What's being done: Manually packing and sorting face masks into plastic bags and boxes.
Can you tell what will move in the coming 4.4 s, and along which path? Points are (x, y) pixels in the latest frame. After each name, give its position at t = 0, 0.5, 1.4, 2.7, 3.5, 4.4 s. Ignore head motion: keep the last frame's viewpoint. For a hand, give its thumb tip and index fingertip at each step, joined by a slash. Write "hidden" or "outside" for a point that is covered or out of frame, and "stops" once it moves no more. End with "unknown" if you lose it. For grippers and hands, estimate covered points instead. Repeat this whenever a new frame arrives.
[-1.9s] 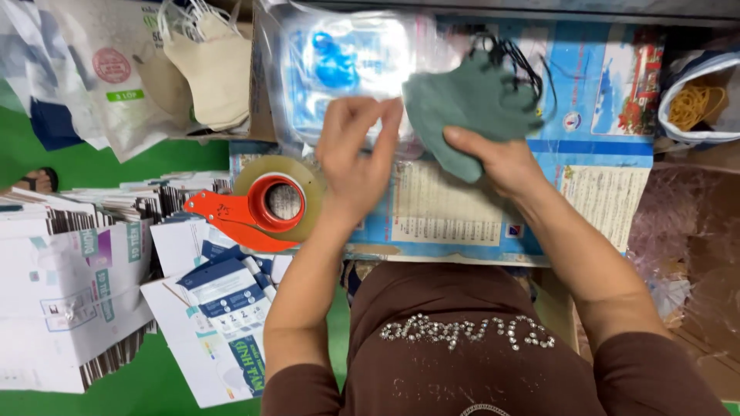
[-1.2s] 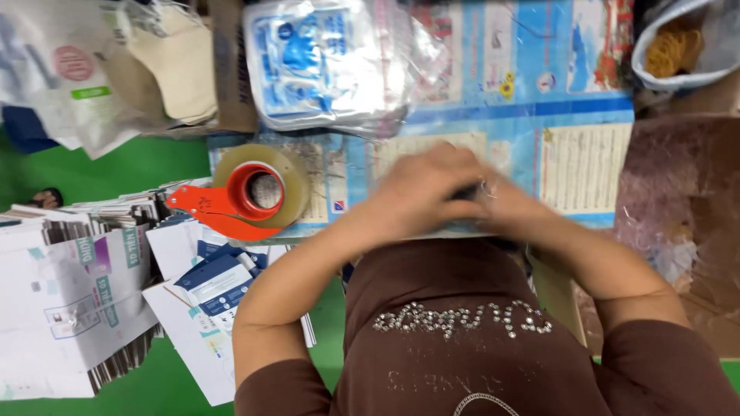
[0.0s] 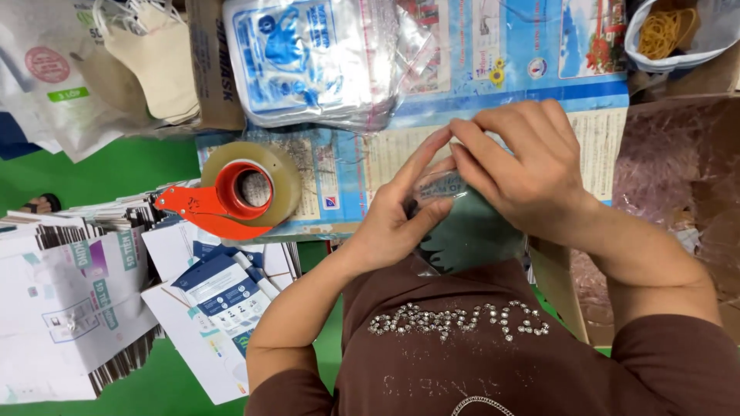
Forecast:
stack of green face masks: (466, 231) (470, 213) (485, 256) outside hidden hidden
clear plastic bag: (465, 222) (471, 197) (484, 250) outside hidden hidden
stack of green face masks: hidden hidden hidden hidden (593, 185) (462, 204)
left hand: (449, 203)/(442, 130) (435, 193)/(451, 141) (412, 222)/(424, 229) (371, 165)/(369, 141) (383, 196)/(422, 144) (430, 221)/(435, 195)
right hand: (460, 150)/(461, 125) (621, 186)/(632, 177) (519, 221)/(518, 211) unknown

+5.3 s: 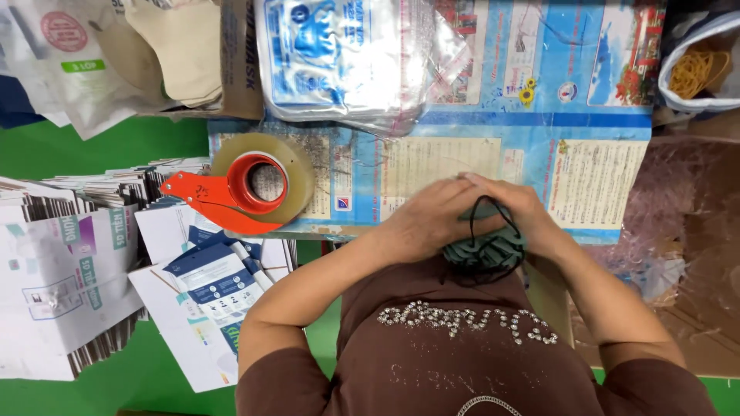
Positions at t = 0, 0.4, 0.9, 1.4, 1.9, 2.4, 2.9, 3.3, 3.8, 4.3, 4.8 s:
stack of green face masks: (483, 243) (465, 212) (460, 212) (484, 44) (461, 92) (496, 136) (467, 210) (455, 199) (439, 183) (445, 208) (450, 188)
clear plastic bag: hidden hidden hidden (353, 55) (329, 86) (426, 128) (370, 175) (459, 183) (443, 177) (450, 189) (454, 172)
left hand: (462, 229)/(506, 219) (445, 194)/(464, 162) (432, 193)/(464, 159) (393, 56)/(384, 40) (414, 110)/(414, 107) (439, 164)/(429, 132) (466, 228)/(493, 193) (462, 189)/(466, 144) (418, 159)/(419, 153) (457, 181)/(433, 175) (425, 173)/(428, 163)
right hand: (491, 202)/(476, 164) (472, 191)/(464, 166) (460, 198)/(456, 171) (462, 81)/(460, 69) (449, 123)/(446, 84) (449, 178)/(465, 134) (443, 219)/(437, 178) (475, 182)/(473, 170) (462, 175)/(480, 133) (440, 188)/(442, 167) (513, 131)/(530, 116)

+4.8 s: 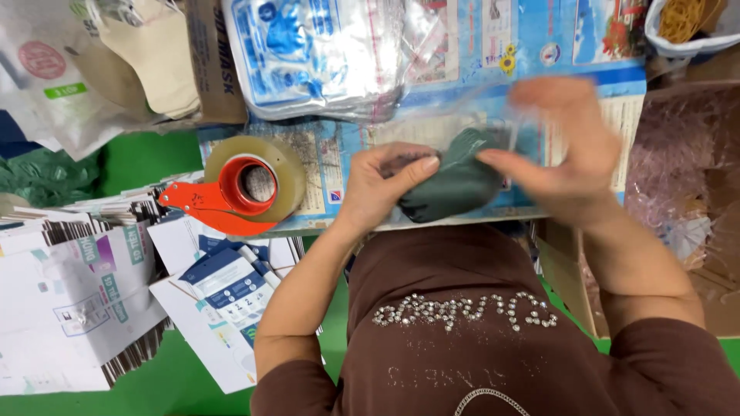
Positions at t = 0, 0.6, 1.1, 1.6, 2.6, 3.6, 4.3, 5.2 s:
stack of green face masks: (457, 179) (464, 208) (477, 203) (476, 247) (460, 188) outside hidden hidden
clear plastic bag: (459, 162) (461, 195) (475, 188) (477, 241) (457, 183) outside hidden hidden
stack of green face masks: hidden hidden hidden hidden hidden hidden (577, 134) (510, 169)
left hand: (429, 166)/(432, 155) (441, 174)/(424, 109) (456, 156)/(469, 129) (434, 198)/(454, 187) (409, 176)/(406, 165) (378, 142)/(378, 122) unknown
right hand: (513, 113)/(530, 95) (455, 110)/(453, 93) (626, 226)/(640, 227) (532, 204)/(530, 191) (600, 159)/(606, 145) outside (620, 142)/(635, 79) (509, 197)/(517, 153)

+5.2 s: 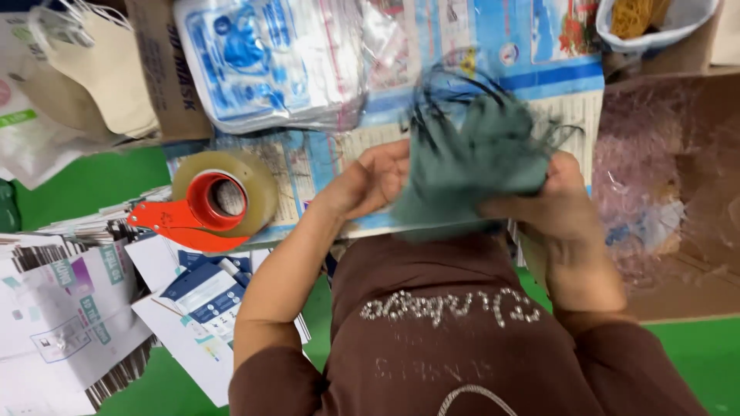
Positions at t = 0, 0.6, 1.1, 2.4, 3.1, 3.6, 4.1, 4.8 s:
stack of green face masks: (474, 168) (452, 188) (452, 208) (425, 144) (427, 172) (413, 218) (424, 182) (466, 245)
clear plastic bag: hidden hidden hidden (308, 165) (434, 161) (411, 204) (420, 169) (465, 240)
left hand: (386, 182)/(436, 146) (438, 198)/(442, 164) (435, 209)/(459, 188) (383, 181)/(370, 145) (431, 179)/(425, 163) (417, 172)/(408, 103) (403, 154)/(413, 113) (401, 191)/(423, 177)
right hand: (474, 195)/(481, 151) (452, 175)/(452, 125) (446, 187)/(443, 145) (413, 177)/(408, 146) (463, 162)/(459, 150) (416, 123)/(412, 94) (593, 160)/(607, 146) (502, 182)/(495, 163)

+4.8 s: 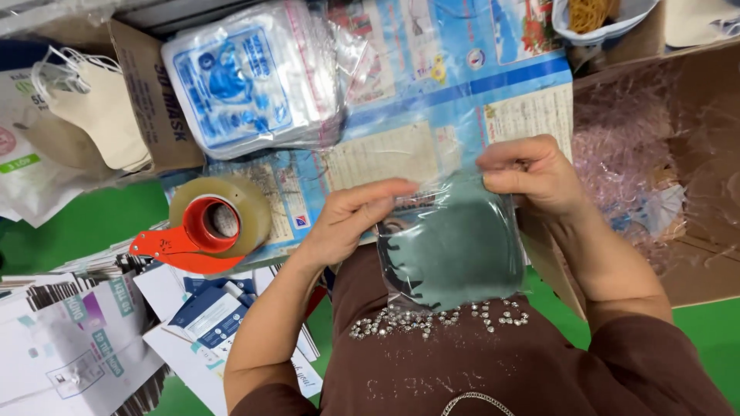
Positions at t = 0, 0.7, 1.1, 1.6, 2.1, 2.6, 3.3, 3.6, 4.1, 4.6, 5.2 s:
stack of green face masks: (453, 245) (439, 182) outside hidden hidden hidden hidden hidden hidden hidden hidden
clear plastic bag: (451, 240) (437, 182) outside hidden hidden hidden hidden hidden hidden hidden hidden
stack of green face masks: hidden hidden hidden outside (411, 135) (452, 143) (418, 183) (418, 167) (432, 176) (435, 196) (354, 45)
left hand: (387, 200)/(408, 184) (371, 184)/(365, 175) (207, 85)/(181, 57) (322, 154)/(318, 132) (400, 159)/(378, 116) (334, 167)/(394, 132) (405, 210)/(397, 180) (410, 195)/(413, 170) (408, 192)/(415, 167) (416, 202)/(434, 183) (282, 72)/(274, 66)
right hand: (487, 182)/(479, 165) (480, 121)/(476, 85) outside outside (437, 178)/(436, 84) (450, 176)/(444, 128) (433, 186)/(425, 145) (433, 190)/(427, 144) (427, 187)/(431, 137) (430, 177)/(419, 146) (342, 77)/(348, 44)

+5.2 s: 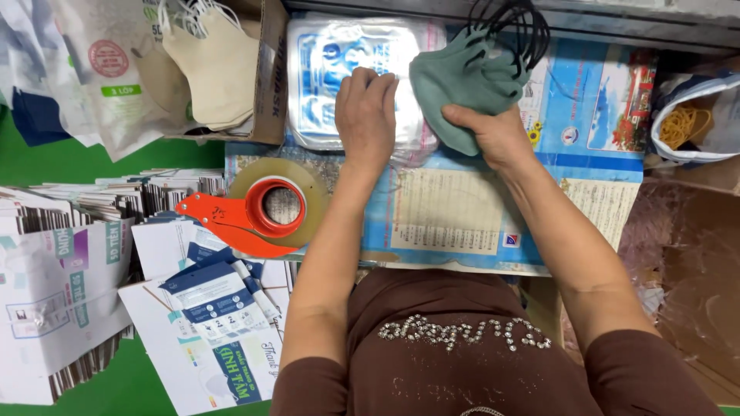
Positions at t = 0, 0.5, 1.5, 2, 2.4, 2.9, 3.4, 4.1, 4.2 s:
stack of green face masks: (468, 83) (496, 132) (491, 234) (475, 224) (504, 240) (505, 273) (493, 241) (490, 286) (489, 291)
clear plastic bag: (356, 83) (421, 129) (500, 223) (482, 208) (502, 225) (501, 261) (493, 227) (488, 285) (488, 288)
left hand: (396, 83)/(391, 75) (456, 184)/(462, 163) (502, 228)/(499, 205) (451, 182)/(441, 188) (471, 220)/(469, 210) (484, 227)/(484, 169) (476, 212)/(486, 178) (472, 239)/(489, 232) (464, 241)/(481, 237)
right hand: (447, 108)/(459, 79) (466, 170)/(465, 149) (498, 236)/(500, 223) (540, 206)/(552, 187) (567, 198)/(579, 197) (502, 191)/(510, 168) (672, 234)/(672, 227) (535, 248)/(532, 233) (534, 250)/(532, 238)

